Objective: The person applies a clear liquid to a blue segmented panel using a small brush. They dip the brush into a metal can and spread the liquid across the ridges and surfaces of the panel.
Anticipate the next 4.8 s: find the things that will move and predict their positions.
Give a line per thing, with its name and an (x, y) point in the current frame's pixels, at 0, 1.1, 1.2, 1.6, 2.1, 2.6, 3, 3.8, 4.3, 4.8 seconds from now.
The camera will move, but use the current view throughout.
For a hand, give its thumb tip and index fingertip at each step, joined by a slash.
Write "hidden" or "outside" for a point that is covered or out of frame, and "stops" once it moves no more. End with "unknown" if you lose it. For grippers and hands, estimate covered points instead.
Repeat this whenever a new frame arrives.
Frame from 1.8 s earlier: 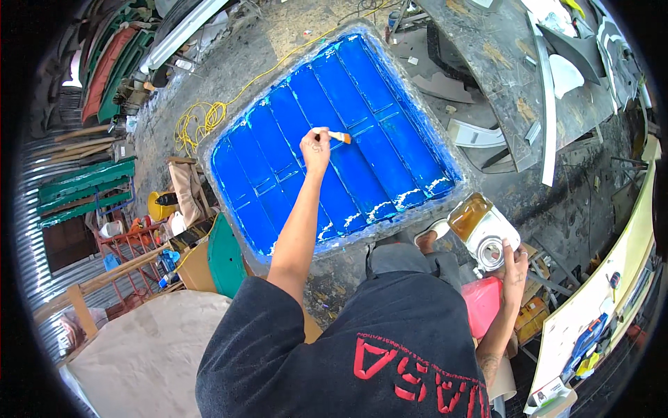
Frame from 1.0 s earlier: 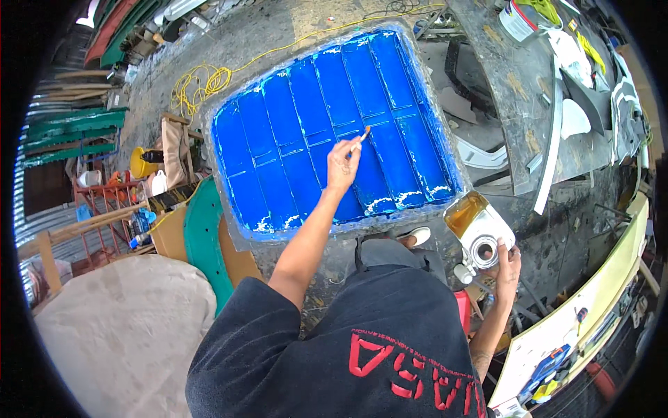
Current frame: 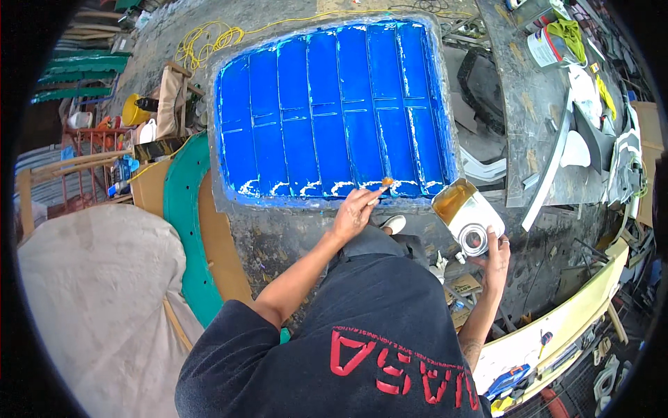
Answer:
small wooden-handled paintbrush: (379, 191) (365, 172) (366, 164) (370, 172) (366, 114) (371, 142) (373, 121) (419, 192) (411, 160) (413, 165)
cut-open rectangular metal can: (468, 217) (466, 227) (465, 229) (457, 226) (442, 215) (441, 221) (440, 226) (436, 231) (446, 242) (456, 251)
left hand: (374, 203)/(381, 191) (356, 162)/(358, 165) (358, 153)/(358, 157) (368, 171)/(370, 169) (358, 105)/(362, 108) (365, 138)/(370, 139) (375, 124)/(379, 122) (415, 180)/(418, 184) (406, 153)/(410, 154) (409, 161)/(410, 160)
right hand: (492, 228)/(492, 230) (490, 236)/(493, 227) (489, 238)/(492, 230) (480, 236)/(485, 234) (464, 227)/(471, 232) (462, 234)/(468, 238) (459, 240)/(466, 245) (449, 242)/(454, 251) (462, 255)/(456, 262) (473, 263)/(467, 267)

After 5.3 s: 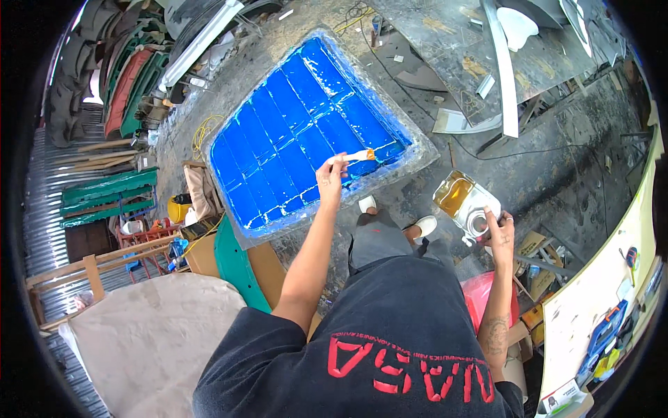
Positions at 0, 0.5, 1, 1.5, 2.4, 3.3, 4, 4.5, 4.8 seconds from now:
small wooden-handled paintbrush: (356, 157) (366, 175) (344, 144) (365, 172) (369, 153) (347, 118) (348, 119) (355, 128) (332, 105)
cut-open rectangular metal can: (467, 205) (465, 201) (465, 200) (464, 199) (452, 194) (455, 187) stops
left hand: (340, 157)/(345, 154) (352, 179)/(357, 177) (335, 146)/(340, 142) (350, 172)/(356, 170) (371, 166)/(377, 160) (340, 114)/(344, 114) (343, 111)/(348, 112) (356, 131)/(361, 129) (334, 107)/(337, 105)
right hand: (487, 208)/(491, 214) (487, 202)/(492, 207) (488, 201)/(495, 202) (485, 198)/(494, 199) (470, 198)/(483, 205) (476, 191)/(487, 197) stops

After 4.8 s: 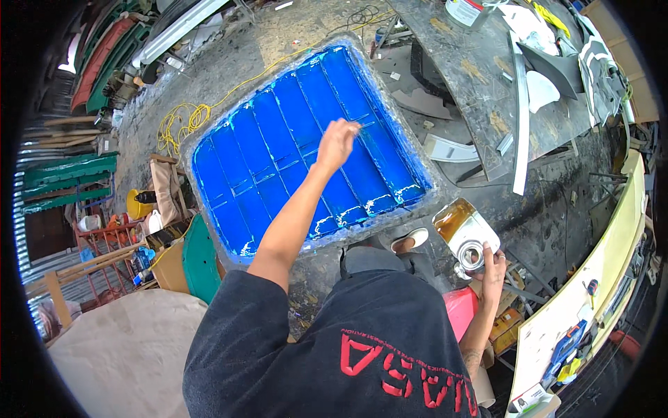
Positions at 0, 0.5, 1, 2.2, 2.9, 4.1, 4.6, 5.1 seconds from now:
small wooden-handled paintbrush: (354, 129) (354, 137) (351, 146) (352, 148) (361, 169) (372, 171) (384, 177) (368, 128)
cut-open rectangular metal can: (467, 235) (467, 236) (471, 227) (477, 208) (467, 206) (474, 210) (471, 218) (462, 210)
left hand: (356, 132)/(358, 129) (356, 137)/(358, 135) (344, 149)/(345, 144) (342, 141)/(347, 146) (355, 166)/(358, 164) (363, 162)/(368, 162) (385, 181)/(387, 179) (360, 121)/(363, 123)
right hand: (487, 245)/(490, 245) (488, 247)/(490, 248) (493, 234)/(496, 236) (500, 211)/(502, 211) (491, 211)/(492, 212) (496, 212)/(500, 210) (494, 224)/(499, 225) (485, 215)/(490, 215)

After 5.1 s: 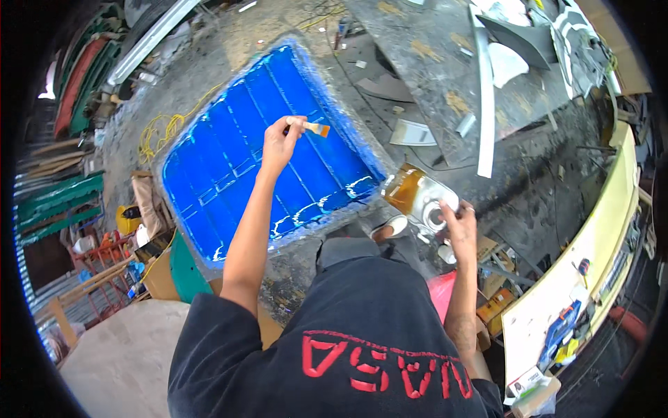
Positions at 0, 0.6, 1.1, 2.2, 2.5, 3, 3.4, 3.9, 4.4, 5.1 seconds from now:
small wooden-handled paintbrush: (310, 126) (322, 153) (284, 112) (297, 122) (271, 77) (282, 90) (259, 53) (266, 57) (263, 57) (256, 64)
cut-open rectangular metal can: (420, 199) (374, 166) (379, 153) (432, 193) (425, 195) (419, 193) (423, 200) (425, 202) (422, 201) (417, 199)
left hand: (300, 121)/(305, 121) (314, 150)/(321, 147) (270, 108)/(277, 109) (295, 121)/(299, 119) (266, 71)/(269, 71) (281, 87)/(285, 86) (254, 49)/(254, 52) (262, 55)/(265, 57) (254, 54)/(258, 58) (243, 61)/(248, 65)
right hand: (443, 203)/(453, 202) (391, 163)/(412, 162) (399, 150)/(416, 155) (457, 198)/(460, 200) (451, 199)/(454, 201) (445, 200)/(450, 199) (448, 206)/(454, 206) (451, 208)/(455, 208) (448, 209)/(453, 208) (443, 204)/(450, 205)

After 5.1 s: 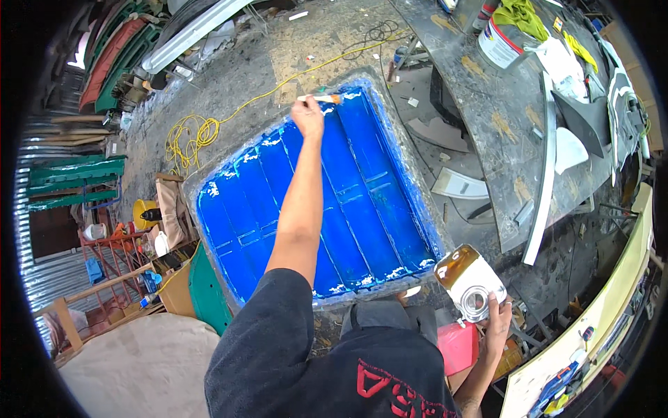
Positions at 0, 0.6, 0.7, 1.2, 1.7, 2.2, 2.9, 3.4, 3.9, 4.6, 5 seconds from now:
small wooden-handled paintbrush: (323, 99) (356, 162) (363, 181) (335, 264) (427, 292) (434, 276) (402, 217) (416, 243) (412, 249) (409, 230) (404, 219)
cut-open rectangular metal can: (470, 282) (482, 276) (485, 274) (480, 268) (468, 267) (462, 277) (471, 294) stops
left hand: (308, 93)/(312, 98) (353, 176)/(360, 165) (360, 195)/(368, 183) (326, 278)/(323, 267) (417, 298)/(419, 289) (433, 281)/(436, 273) (399, 226)/(400, 216) (413, 244)/(416, 239) (414, 257)/(415, 248) (411, 239)/(414, 234) (399, 210)/(402, 210)
right hand: (493, 295)/(496, 289) (505, 287)/(507, 283) (507, 283)/(510, 278) (501, 269)/(509, 254) (486, 267)/(495, 249) (480, 283)/(493, 273) (491, 304)/(489, 303) (496, 306)/(499, 304) (497, 307)/(501, 303) (497, 308)/(500, 303) (494, 305)/(499, 298)

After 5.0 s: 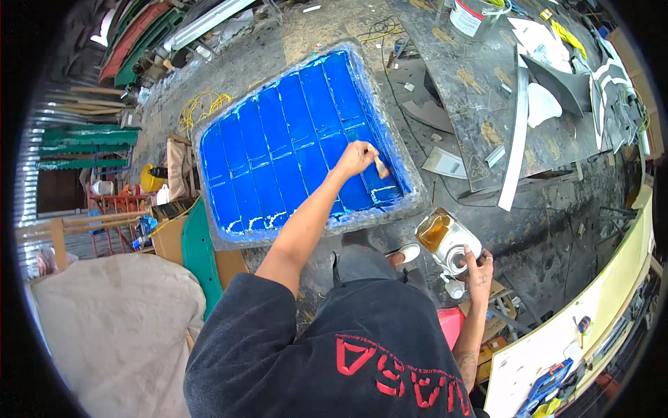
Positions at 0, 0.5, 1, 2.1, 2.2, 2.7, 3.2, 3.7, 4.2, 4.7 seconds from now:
small wooden-handled paintbrush: (377, 161) (387, 182) (361, 124) (374, 189) (365, 172) (371, 211) (368, 208) (365, 181) (372, 177) (351, 118)
cut-open rectangular metal can: (448, 241) (447, 240) (449, 245) (440, 235) (438, 233) (442, 235) (442, 234) (438, 225) (429, 210) (433, 205)
left hand: (372, 151)/(375, 153) (386, 183)/(390, 181) (363, 129)/(364, 129) (376, 189)/(379, 190) (361, 166)/(363, 165) (365, 224)/(377, 214) (358, 218)/(373, 209) (360, 178)/(364, 178) (374, 183)/(377, 182) (353, 119)/(355, 121)
right hand: (468, 248)/(476, 249) (466, 249)/(474, 253) (468, 256)/(474, 259) (460, 245)/(469, 250) (459, 242)/(469, 246) (464, 242)/(471, 244) (464, 240)/(477, 235) (459, 229)/(468, 233) (448, 212)/(465, 218) (455, 208)/(469, 213)

